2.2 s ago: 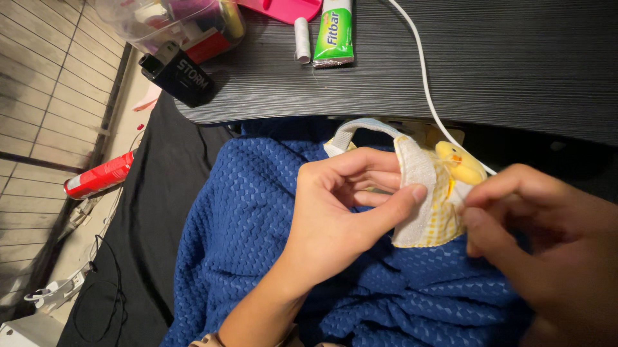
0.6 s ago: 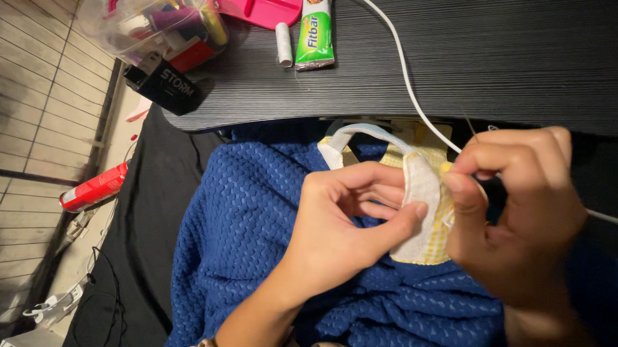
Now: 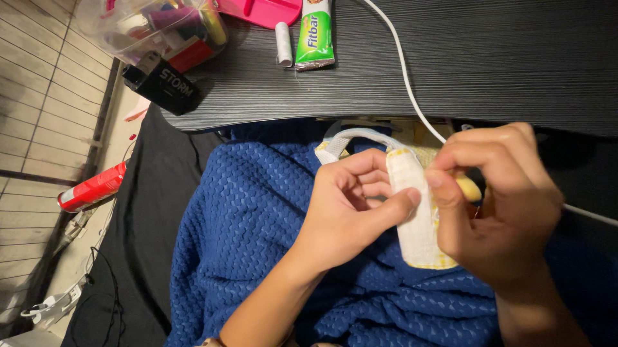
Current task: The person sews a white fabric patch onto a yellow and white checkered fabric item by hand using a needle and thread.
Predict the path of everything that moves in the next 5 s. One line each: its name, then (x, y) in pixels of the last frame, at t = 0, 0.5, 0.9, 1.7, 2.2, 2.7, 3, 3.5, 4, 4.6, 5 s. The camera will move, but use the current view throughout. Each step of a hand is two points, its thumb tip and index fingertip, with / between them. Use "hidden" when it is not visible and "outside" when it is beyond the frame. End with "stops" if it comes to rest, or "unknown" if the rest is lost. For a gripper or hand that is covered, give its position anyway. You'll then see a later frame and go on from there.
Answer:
yellow checkered fabric item with white patch: (423, 210) (430, 200) (416, 191) (420, 189) (420, 189) (421, 189) (420, 188) (420, 187) (421, 186) (424, 175) (424, 174)
sewing needle with white thread: (463, 155) (459, 177) (456, 193) (436, 196) (438, 197) (437, 197) (433, 195) (434, 194) (435, 196) (431, 193) (432, 191)
left hand: (416, 199)/(410, 184) (411, 193)/(400, 185) (401, 180)/(394, 170) (405, 185)/(399, 178) (408, 186)/(402, 179) (408, 188)/(402, 178) (407, 187)/(402, 177) (406, 187)/(404, 174) (407, 188)/(404, 173) (407, 192)/(409, 167) (413, 191)/(414, 167)
right hand: (433, 162)/(448, 165) (490, 198)/(512, 177) (448, 227)/(453, 201) (444, 218)/(436, 203) (446, 218)/(438, 201) (445, 218)/(438, 202) (443, 218)/(436, 202) (445, 219)/(438, 202) (445, 221)/(435, 204) (440, 214)/(433, 200) (437, 208)/(436, 198)

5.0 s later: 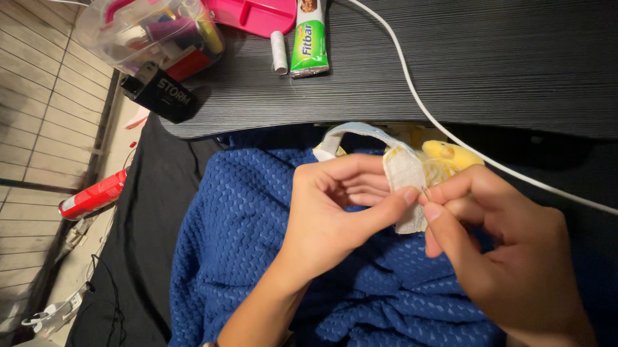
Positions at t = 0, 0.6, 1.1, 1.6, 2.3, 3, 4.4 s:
yellow checkered fabric item with white patch: (417, 178) (410, 174) (411, 173) (415, 172) (417, 171) (408, 176) (433, 178)
sewing needle with white thread: (426, 196) (413, 198) (414, 198) (416, 199) (417, 199) (413, 200) (433, 209)
left hand: (406, 196)/(407, 172) (392, 181)/(396, 177) (393, 172)/(406, 167) (396, 173)/(409, 167) (401, 173)/(413, 171) (394, 174)/(408, 176) (413, 183)/(425, 189)
right hand: (431, 212)/(429, 202) (421, 215)/(420, 197) (414, 214)/(418, 194) (416, 214)/(425, 196) (414, 206)/(427, 192) (418, 209)/(422, 197) (429, 215)/(447, 206)

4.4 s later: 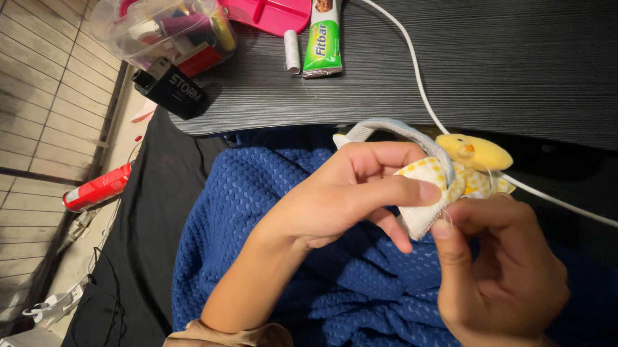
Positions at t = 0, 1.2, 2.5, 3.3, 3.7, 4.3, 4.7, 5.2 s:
yellow checkered fabric item with white patch: (446, 183) (421, 149) (413, 173) (432, 199) (427, 202) (411, 200) stops
sewing needle with white thread: (444, 214) (420, 168) hidden hidden (429, 158) (497, 131) (477, 129) (457, 127)
left hand: (426, 188)/(438, 194) (405, 153)/(410, 148) (394, 156)/(393, 149) (418, 180)/(411, 174) (414, 183)/(408, 179) (397, 183)/(389, 181) (395, 184)/(388, 179) (399, 187)/(392, 184)
right hand: (440, 220)/(458, 212) (423, 180)/(433, 175) (455, 162)/(444, 135) (458, 140)/(444, 138) (456, 153)/(446, 154) (540, 118)/(535, 113) (424, 183)/(429, 164) (451, 145)/(467, 138)

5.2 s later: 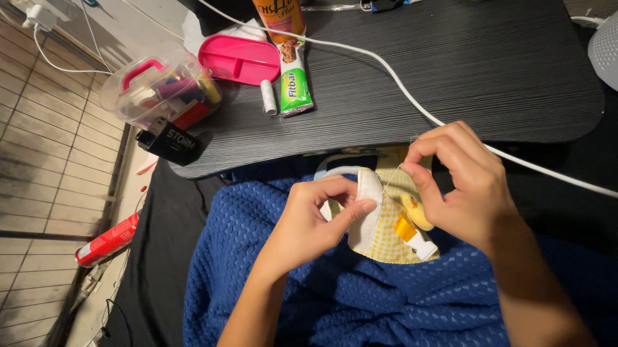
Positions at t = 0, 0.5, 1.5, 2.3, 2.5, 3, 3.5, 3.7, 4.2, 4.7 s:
yellow checkered fabric item with white patch: (383, 221) (382, 225) (387, 215) (357, 182) (364, 183) (370, 185) (370, 185) (370, 185) (369, 184) (373, 178)
sewing needle with white thread: (409, 149) (462, 125) (411, 192) (391, 189) (386, 189) (376, 187) (376, 191) (376, 191) (377, 191) hidden
left hand: (371, 206)/(366, 204) (370, 211)/(362, 209) (367, 201)/(367, 196) (338, 166)/(338, 161) (348, 173)/(347, 168) (360, 189)/(364, 179) (363, 191)/(366, 182) (364, 193)/(367, 182) (365, 193)/(367, 182) (368, 198)/(366, 179)
right hand: (409, 165)/(418, 158) (465, 123)/(474, 126) (415, 193)/(409, 169) (519, 205)/(512, 193) (401, 198)/(395, 189) (378, 200)/(378, 197) (379, 201)/(380, 199) (381, 202)/(379, 201) (381, 202)/(381, 200) (381, 196)/(384, 201)

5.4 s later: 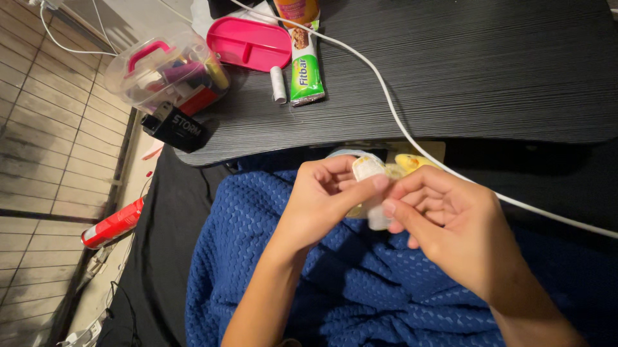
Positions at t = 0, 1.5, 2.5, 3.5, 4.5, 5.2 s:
yellow checkered fabric item with white patch: (380, 179) (392, 172) (399, 171) (404, 167) (389, 166) (410, 203)
sewing needle with white thread: hidden (394, 191) (397, 194) (405, 186) hidden (407, 186)
left hand: (378, 185)/(381, 174) (379, 164)/(391, 165) (390, 165)/(397, 171) (400, 164)/(401, 169) (387, 179)/(382, 170) (397, 198)/(396, 184)
right hand: (391, 208)/(388, 199) (392, 202)/(399, 193) (399, 200)/(403, 192) (408, 189)/(415, 178) (400, 187)/(402, 179) (419, 187)/(411, 176)

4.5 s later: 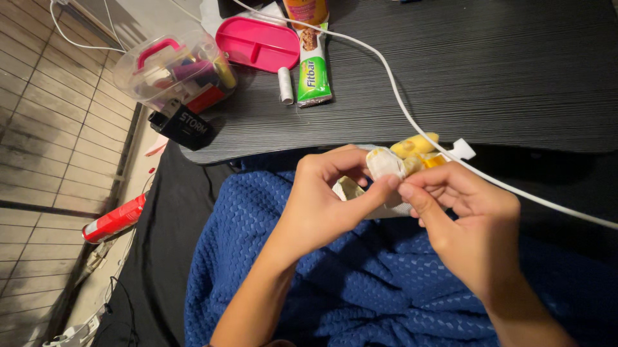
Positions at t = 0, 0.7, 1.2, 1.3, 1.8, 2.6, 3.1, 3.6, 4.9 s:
yellow checkered fabric item with white patch: (396, 172) (415, 209) (422, 224) (422, 225) (417, 225) (405, 231) (403, 226) stops
sewing needle with white thread: hidden (413, 191) (435, 184) (432, 184) (422, 189) (496, 125) (417, 186) (516, 126) hidden
left hand: (393, 184)/(389, 175) (402, 203)/(401, 189) (409, 215)/(402, 204) (409, 216)/(402, 205) (405, 213)/(396, 210) (392, 219)/(385, 221) (391, 210)/(387, 209) (386, 212)/(378, 215) (388, 216)/(387, 206)
right hand: (405, 192)/(407, 185) (425, 193)/(417, 181) (443, 185)/(431, 178) (443, 181)/(433, 171) (434, 183)/(426, 174) (495, 131)/(499, 113) (416, 197)/(413, 178) (529, 127)/(534, 130) (416, 175)/(416, 166)

